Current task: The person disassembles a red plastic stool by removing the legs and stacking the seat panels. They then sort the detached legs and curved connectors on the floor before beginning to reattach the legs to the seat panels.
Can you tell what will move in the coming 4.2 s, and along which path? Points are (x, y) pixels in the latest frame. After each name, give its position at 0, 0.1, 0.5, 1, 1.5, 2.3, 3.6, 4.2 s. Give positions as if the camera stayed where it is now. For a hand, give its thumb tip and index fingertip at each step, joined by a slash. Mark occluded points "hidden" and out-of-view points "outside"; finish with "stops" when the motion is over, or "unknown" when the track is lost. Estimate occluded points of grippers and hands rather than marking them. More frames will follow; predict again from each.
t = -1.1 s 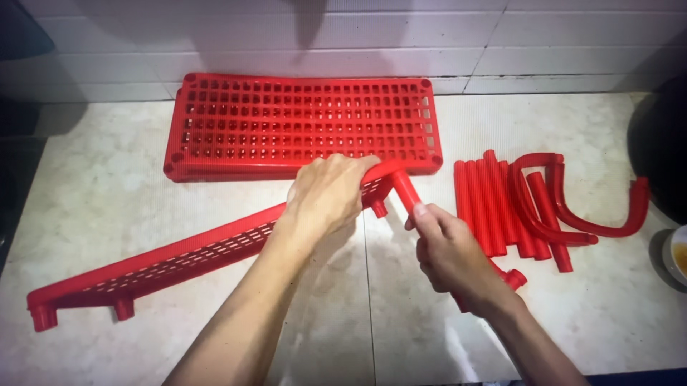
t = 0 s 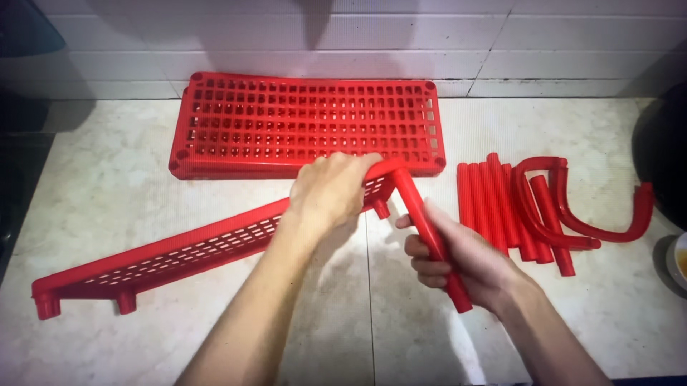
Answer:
red perforated plastic panel: (220, 246) (220, 246) (221, 245) (215, 242) (268, 185) (290, 187) (243, 212) (243, 209)
red plastic tube leg: (433, 240) (431, 241) (433, 239) (427, 246) (427, 235) (423, 260) (409, 219) (408, 219)
red plastic tube leg: (466, 206) (466, 206) (466, 206) (466, 206) (466, 206) (466, 206) (446, 204) (456, 183)
left hand: (353, 181)/(377, 160) (352, 187)/(374, 158) (336, 207)/(345, 177) (306, 200)/(323, 176) (312, 198)/(313, 173) (348, 278)/(330, 231) (353, 220)/(342, 230) (380, 268)/(344, 231)
right hand: (424, 202)/(400, 229) (415, 209)/(404, 233) (419, 216)/(408, 229) (421, 228)/(400, 234) (422, 249)/(410, 233) (414, 279)/(401, 258) (443, 231)/(460, 217) (438, 184)/(437, 195)

